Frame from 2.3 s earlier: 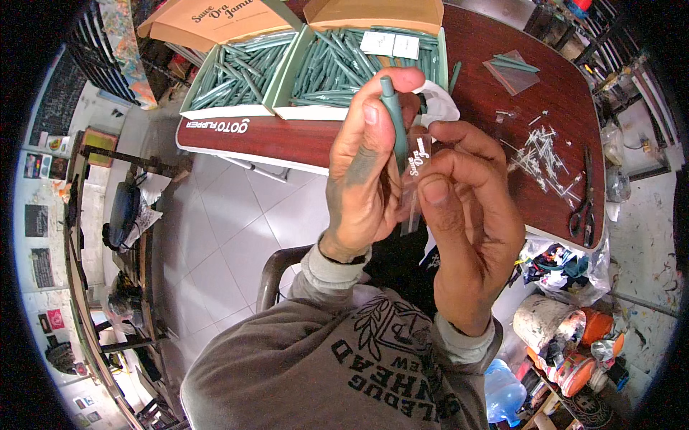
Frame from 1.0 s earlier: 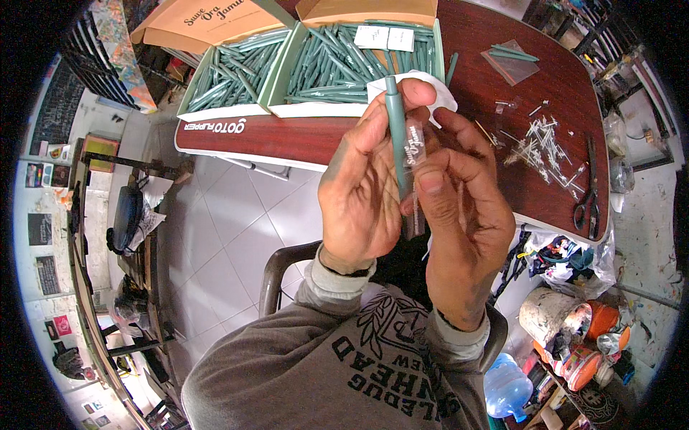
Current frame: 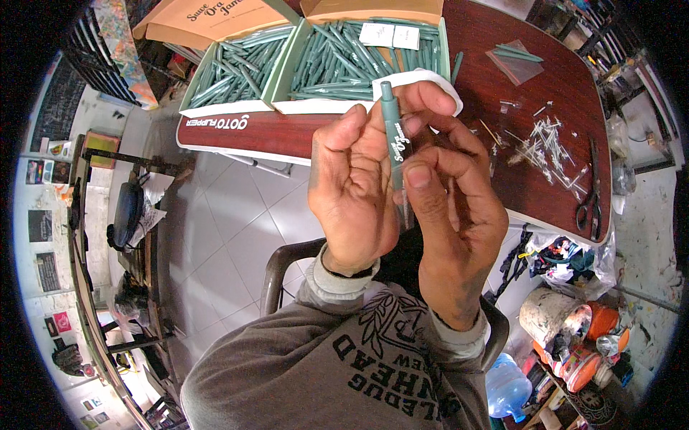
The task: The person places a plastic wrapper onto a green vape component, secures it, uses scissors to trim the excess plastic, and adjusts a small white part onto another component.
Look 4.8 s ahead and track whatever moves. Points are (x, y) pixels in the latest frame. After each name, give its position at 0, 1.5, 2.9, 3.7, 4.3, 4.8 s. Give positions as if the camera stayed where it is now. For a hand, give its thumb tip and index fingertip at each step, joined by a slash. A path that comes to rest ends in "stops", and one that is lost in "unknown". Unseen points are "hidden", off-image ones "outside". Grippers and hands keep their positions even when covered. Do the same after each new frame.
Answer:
green pen: (394, 140) (390, 140) (405, 112) (412, 113) (422, 117) (438, 134)
clear printed transfer film strip: (402, 172) (399, 183) (409, 212) (414, 213) (416, 215) (422, 221)
left hand: (331, 108)/(439, 91) (371, 120)/(429, 99) (400, 126)/(466, 110) (403, 131)/(461, 129) (415, 134)/(462, 138) (443, 163)/(514, 132)
right hand: (413, 173)/(417, 159) (408, 169)/(411, 159) (417, 164)/(428, 177) (422, 164)/(433, 178) (431, 167)/(441, 158) (437, 185)/(449, 135)

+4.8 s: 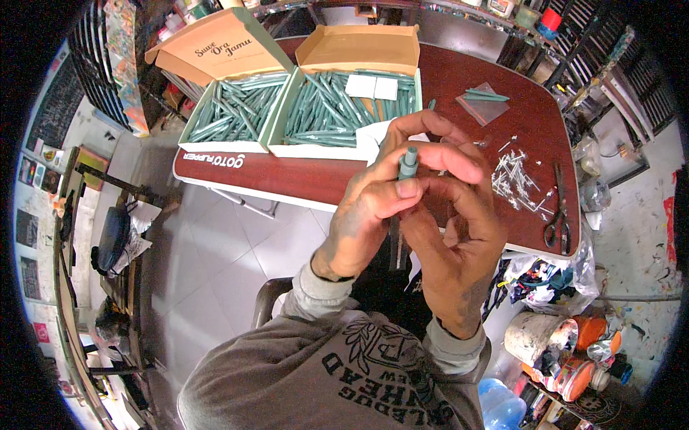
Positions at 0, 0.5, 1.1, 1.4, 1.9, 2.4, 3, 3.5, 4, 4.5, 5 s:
green pen: (407, 172) (426, 166) (427, 135) (435, 140) (437, 156) (431, 147) (419, 137) (422, 131) (415, 117) (408, 103) (401, 89)
clear printed transfer film strip: (398, 239) (417, 211) (439, 176) (436, 184) (442, 185) (440, 167) (438, 108) (426, 101) (424, 97) (407, 93) (404, 93)
left hand: (409, 190)/(463, 166) (434, 193)/(428, 164) (434, 159)/(417, 127) (436, 147)/(424, 120) (453, 101)/(442, 82) (452, 79)/(443, 73) (430, 86)/(413, 55) (423, 78)/(405, 47) (405, 83)/(388, 48) (392, 56)/(375, 34) (398, 31)/(386, 18)
right hand: (409, 211)/(417, 173) (434, 206)/(444, 176) (445, 193)/(453, 178) (448, 189)/(445, 178) (448, 155)/(439, 141) (444, 142)/(434, 132) (439, 126)/(445, 113) (427, 113)/(433, 94) (416, 120)/(420, 102) (412, 118)/(407, 118) (417, 116)/(411, 107)

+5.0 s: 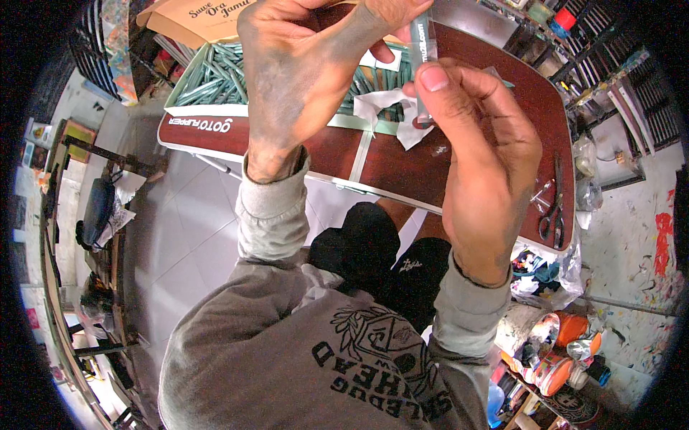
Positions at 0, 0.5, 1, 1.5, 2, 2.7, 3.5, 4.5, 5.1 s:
green pen: (420, 48) (416, 43) (415, 37) (419, 31) outside (431, 30) (430, 37) (422, 15) (400, 27)
clear printed transfer film strip: (424, 52) (422, 39) (423, 32) (425, 25) outside (434, 44) (432, 37) (427, 13) (400, 24)
left hand: outside outside outside outside (432, 14)/outside (430, 21)/(436, 15) outside outside outside
right hand: (437, 78)/(428, 69) (434, 75)/(423, 65) (432, 71)/(422, 64) (434, 69)/(423, 59) (424, 76)/(423, 75) (434, 72)/(433, 65) (472, 52)/(490, 25) (438, 37)/(432, 28) (408, 75)/(416, 65)

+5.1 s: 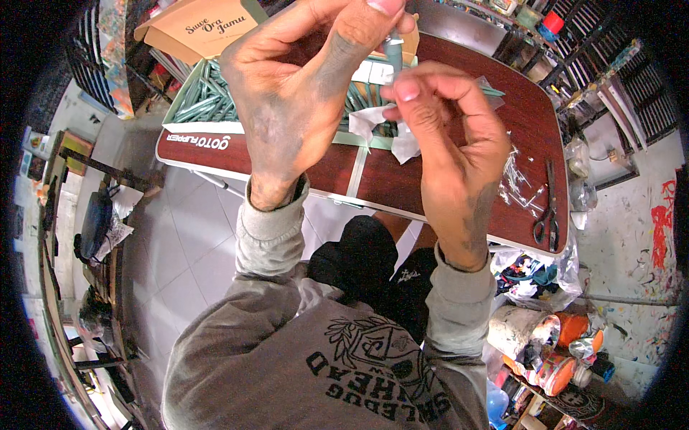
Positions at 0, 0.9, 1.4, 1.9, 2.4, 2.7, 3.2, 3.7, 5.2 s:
green pen: (395, 52) (499, 55) (543, 93) (537, 154) (547, 156) (538, 157) (536, 158) (536, 160) (514, 157)
clear printed transfer film strip: (395, 48) (499, 57) (535, 97) (532, 155) (545, 158) (530, 159) (536, 159) (528, 161) hidden
left hand: outside (437, 133)/(440, 99) (479, 130)/(466, 130) (479, 174)/(464, 157) (475, 184)/(469, 161) (467, 173)/(469, 154) (464, 170)/(466, 148) (469, 172)/(466, 158) (526, 143)/(520, 118)
right hand: (402, 97)/(409, 86) (475, 59)/(455, 77) (563, 75)/(524, 87) (608, 156)/(549, 142) (525, 156)/(517, 149) (558, 142)/(538, 138) (517, 145)/(511, 145) (596, 163)/(545, 150) (496, 213)/(495, 193)

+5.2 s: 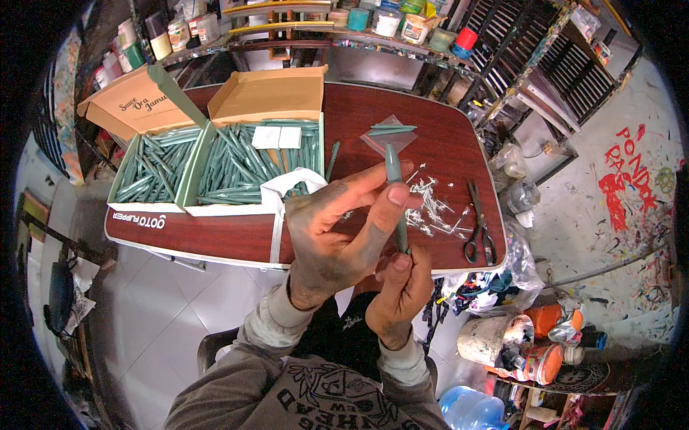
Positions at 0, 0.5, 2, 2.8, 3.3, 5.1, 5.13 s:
green pen: (398, 204) (377, 213) (358, 212) (336, 228) (342, 224) (350, 230) (352, 229)
left hand: (395, 194)/(393, 168) (363, 189)/(378, 188) (329, 198)/(334, 186) (303, 200)/(319, 204) (307, 205)/(320, 204) (329, 212)/(338, 222) (330, 213)/(339, 222)
right hand: (396, 258)/(396, 238) (380, 260)/(398, 244) (366, 253)/(381, 236) (359, 260)/(370, 245) (356, 261)/(364, 246) (355, 261)/(347, 247) (356, 262)/(348, 247)

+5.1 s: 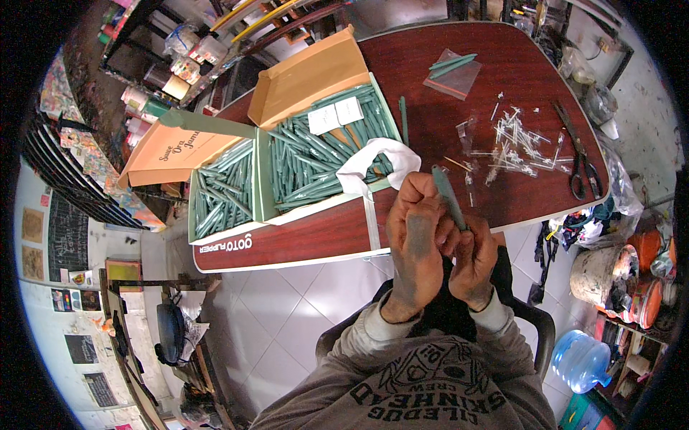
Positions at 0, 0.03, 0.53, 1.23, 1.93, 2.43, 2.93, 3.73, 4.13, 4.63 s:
green pen: (450, 200) (452, 199) (524, 199) (564, 192) (606, 210) (609, 215) (629, 233) hidden hidden hidden
clear printed transfer film strip: hidden hidden (521, 201) (566, 216) (594, 227) (545, 272) (523, 281) hidden hidden hidden
left hand: (422, 191)/(435, 198) (423, 191)/(436, 197) (497, 200)/(501, 210) (546, 209)/(548, 217) (567, 251)/(557, 262) (545, 273)/(541, 278) (519, 279)/(513, 285) (500, 285)/(497, 290) (534, 296)/(531, 290) (520, 318)/(520, 314)
right hand: (463, 232)/(451, 216) (464, 233)/(452, 216) (514, 233)/(491, 210) (552, 234)/(530, 227) (591, 237)/(580, 228) (598, 237)/(588, 227) (617, 254)/(609, 246) (403, 172)/(400, 155) (551, 280)/(517, 299) (631, 302)/(629, 297)

